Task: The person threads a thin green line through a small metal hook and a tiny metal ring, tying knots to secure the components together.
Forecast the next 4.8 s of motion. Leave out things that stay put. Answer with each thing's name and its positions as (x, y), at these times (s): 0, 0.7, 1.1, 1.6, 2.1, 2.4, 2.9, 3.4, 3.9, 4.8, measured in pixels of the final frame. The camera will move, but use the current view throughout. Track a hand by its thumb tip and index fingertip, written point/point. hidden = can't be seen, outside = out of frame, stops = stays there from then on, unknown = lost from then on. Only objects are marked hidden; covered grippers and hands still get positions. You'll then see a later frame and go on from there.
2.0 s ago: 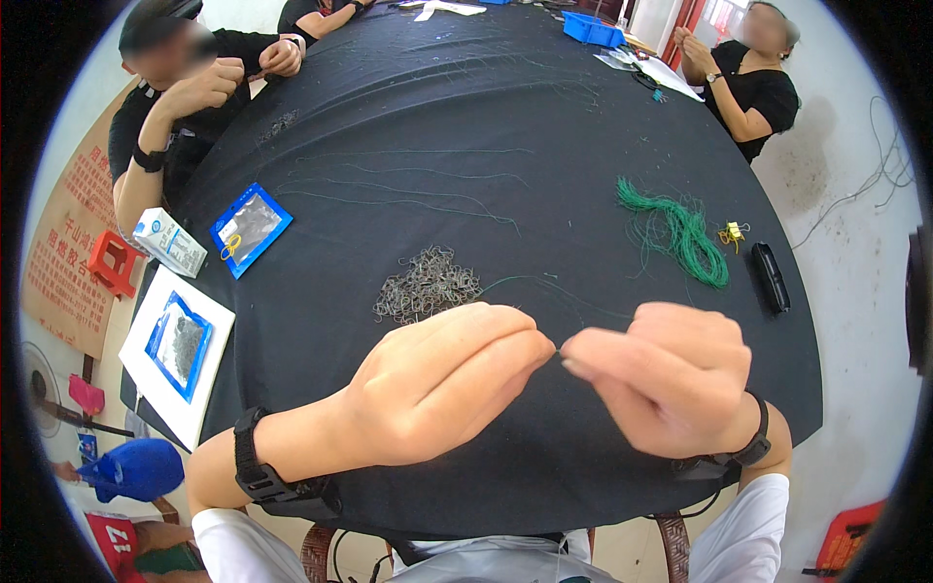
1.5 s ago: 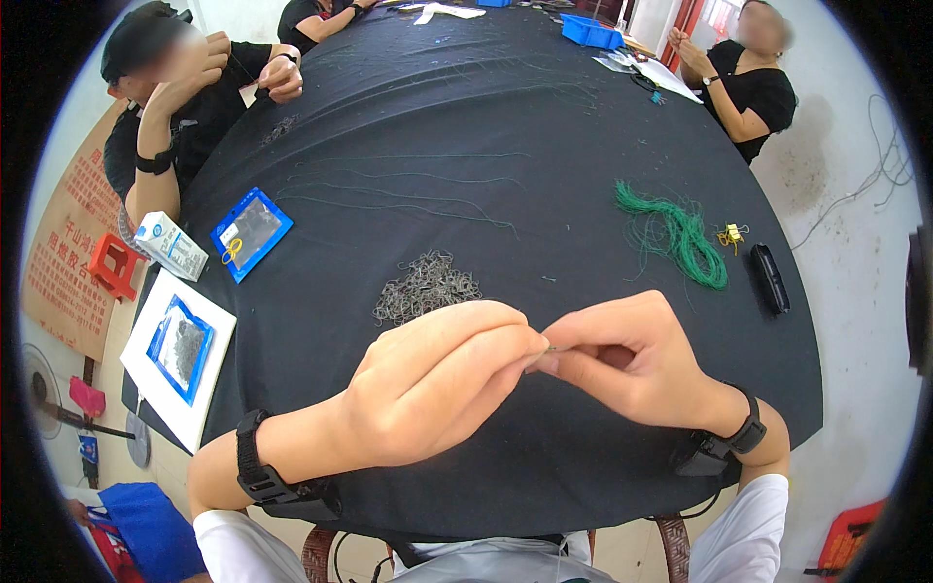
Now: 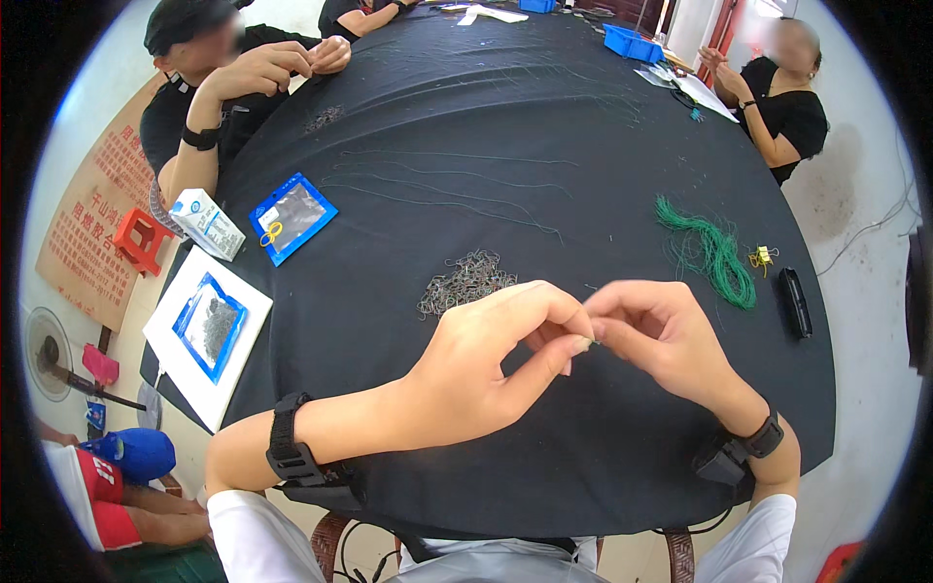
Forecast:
thin green line: (595, 343) (580, 329) (592, 313) (591, 325) (578, 337) (572, 332) (593, 287) (643, 235) (650, 232) (634, 218)
small metal hook: (590, 343) (580, 328) (593, 313) (593, 324) (577, 335) (571, 331) (560, 310) (541, 295) (537, 290) (514, 275)
left hand: (564, 344)/(574, 335) (556, 325)/(567, 316) (557, 328)/(573, 311) (546, 321)/(574, 276) (565, 352)/(563, 336) (554, 341)/(557, 328) (554, 311)/(551, 309) (534, 296)/(532, 301) (530, 292)/(528, 297) (508, 279)/(509, 275)
right hand: (594, 329)/(581, 330) (593, 332)/(581, 333) (614, 318)/(595, 324) (607, 320)/(591, 328) (590, 337)/(578, 340) (587, 337)/(575, 332) (670, 231)/(659, 258) (772, 158)/(758, 153) (790, 165)/(779, 156) (769, 171)/(760, 170)

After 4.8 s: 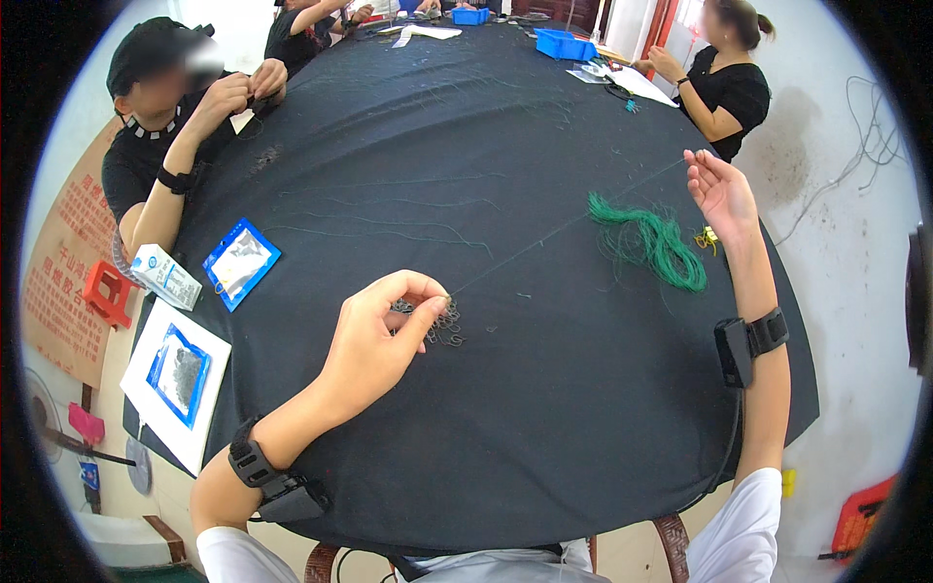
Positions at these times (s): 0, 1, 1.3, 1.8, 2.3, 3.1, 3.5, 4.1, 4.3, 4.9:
thin green line: (566, 224) (490, 335) (492, 333) (491, 333) (491, 347) (496, 346) (495, 341) (493, 329) (498, 342) (500, 343)
small metal hook: (448, 299) (486, 335) (490, 333) (486, 332) (492, 346) (491, 345) (490, 340) (484, 331) (488, 339) (489, 340)
left hand: (441, 304)/(443, 300) (473, 336)/(470, 328) (475, 339)/(481, 328) (473, 339)/(472, 328) (475, 345)/(479, 336) (473, 344)/(477, 340) (472, 342)/(473, 334) (466, 334)/(467, 327) (469, 339)/(469, 332) (470, 342)/(473, 336)
right hand: (707, 152)/(697, 153) (495, 349)/(483, 301) (498, 338)/(494, 341) (506, 331)/(502, 341) (504, 347)/(493, 355) (519, 347)/(510, 347) (519, 343)/(508, 342) (551, 298)/(545, 334) (549, 309)/(553, 347) (533, 320)/(544, 352)

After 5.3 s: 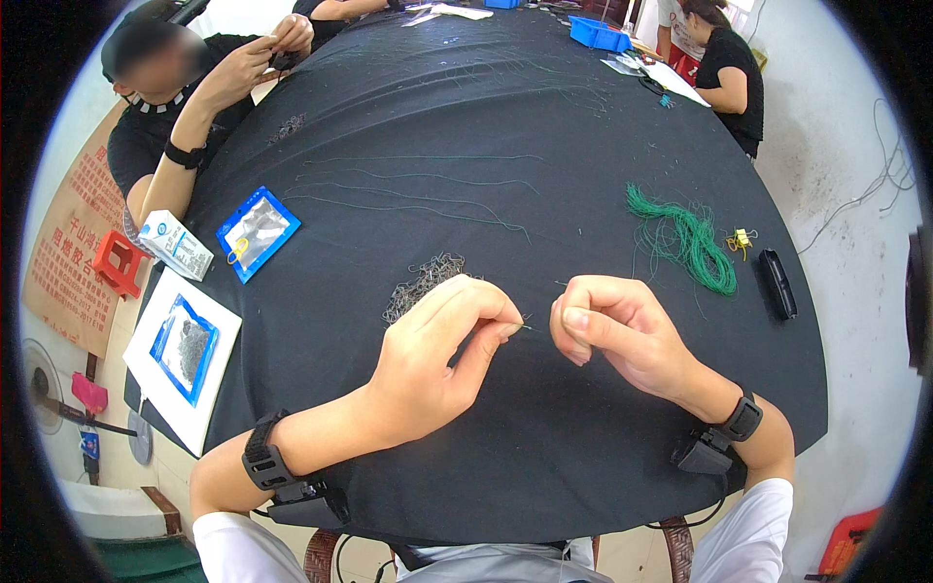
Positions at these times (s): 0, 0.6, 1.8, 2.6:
thin green line: (539, 331) (523, 266) (441, 147) (450, 134)
small metal hook: (523, 325) (489, 264) hidden hidden
left hand: (502, 326)/(508, 321) (468, 267)/(474, 261) (305, 160)/(303, 158) (367, 201)/(369, 193)
right hand: (573, 312)/(579, 346) (592, 259)/(590, 282) (595, 149)/(592, 152) (668, 173)/(661, 152)

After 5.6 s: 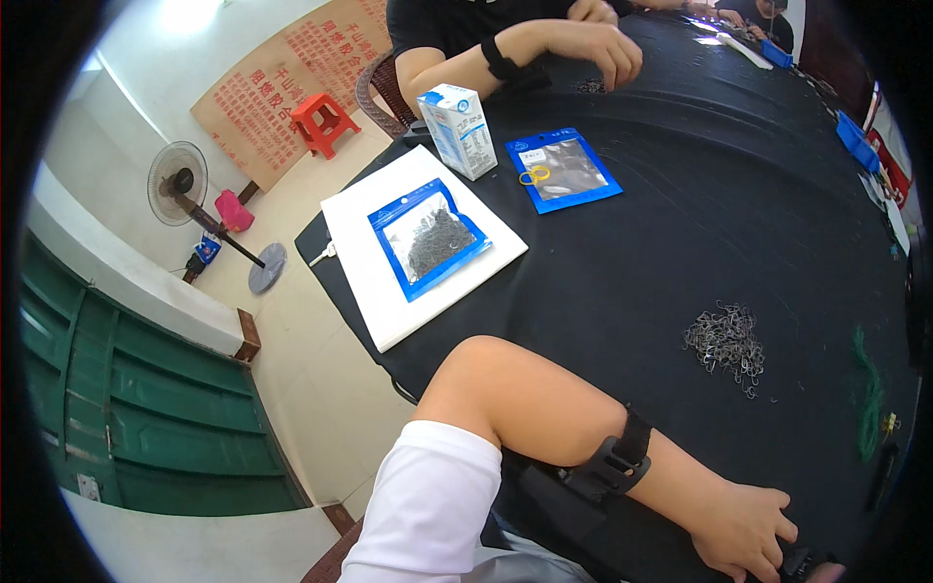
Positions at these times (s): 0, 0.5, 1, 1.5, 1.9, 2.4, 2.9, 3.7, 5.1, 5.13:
thin green line: hidden hidden hidden hidden (820, 410) (790, 390) (792, 381) (787, 375) (780, 393) (782, 391)
left hand: outside outside outside (740, 550)/(778, 525) (780, 448)/(806, 414) (779, 395)/(782, 386) (742, 371)/(744, 360) (736, 385)/(738, 373) (755, 396)/(761, 391) (758, 397)/(765, 392)

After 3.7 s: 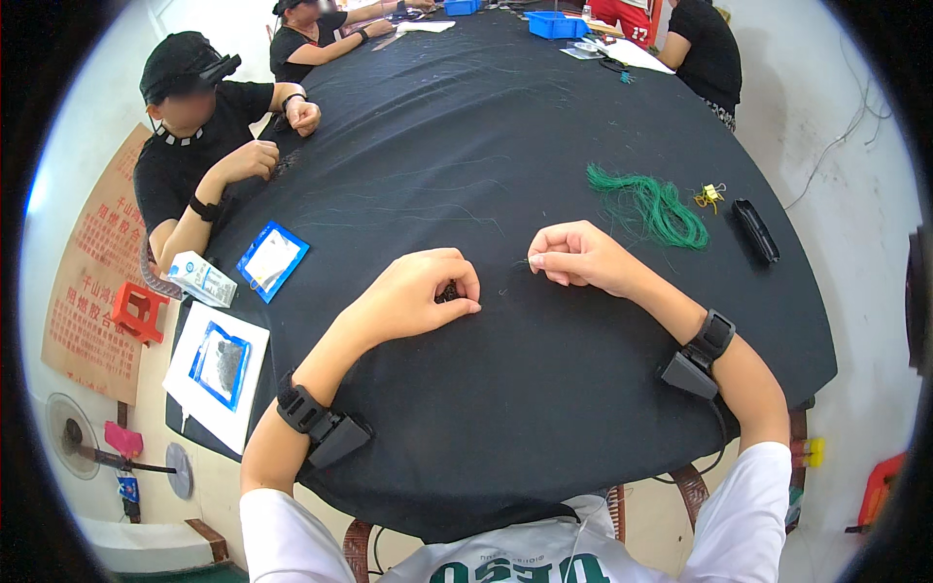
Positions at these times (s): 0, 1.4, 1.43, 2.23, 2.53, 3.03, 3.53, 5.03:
thin green line: (525, 262) (524, 280) (524, 278) (522, 295) (522, 295) (524, 307) stops
small metal hook: hidden (502, 300) (503, 298) (519, 296) (519, 295) (522, 305) stops
left hand: (475, 307)/(469, 298) (489, 303)/(491, 296) (491, 302)/(493, 294) (505, 300)/(510, 293) (503, 302)/(506, 293) stops
right hand: (533, 260)/(533, 268) (535, 279)/(536, 283) (535, 280)/(537, 283) (532, 289)/(522, 297) (534, 292)/(525, 297) (534, 304)/(528, 307) (531, 303)/(527, 307) (526, 300)/(517, 311)

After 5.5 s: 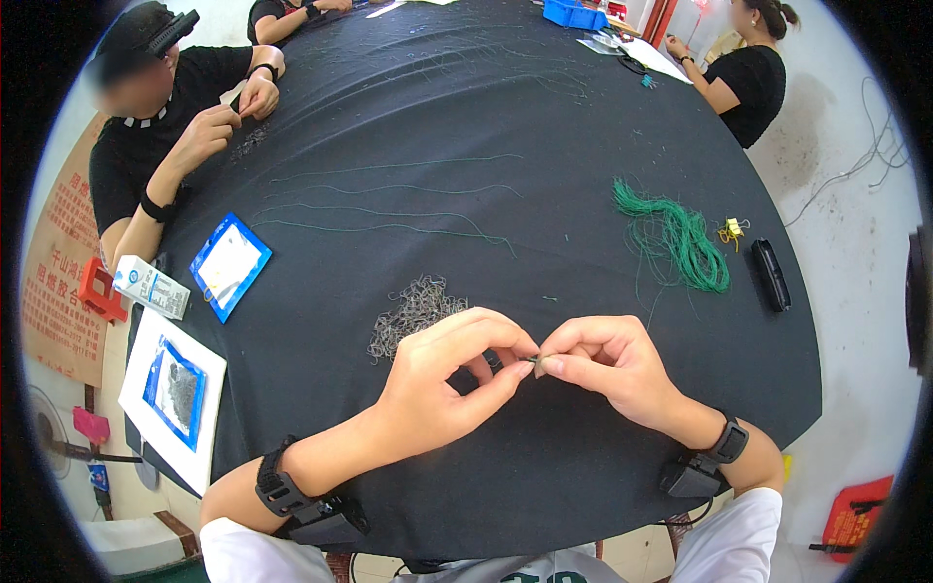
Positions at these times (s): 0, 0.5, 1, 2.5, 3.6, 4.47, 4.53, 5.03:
left hand: (516, 366)/(529, 347) (519, 366)/(525, 356) (518, 366)/(522, 353) (524, 367)/(524, 354) (522, 369)/(527, 354) (516, 371)/(524, 365) stops

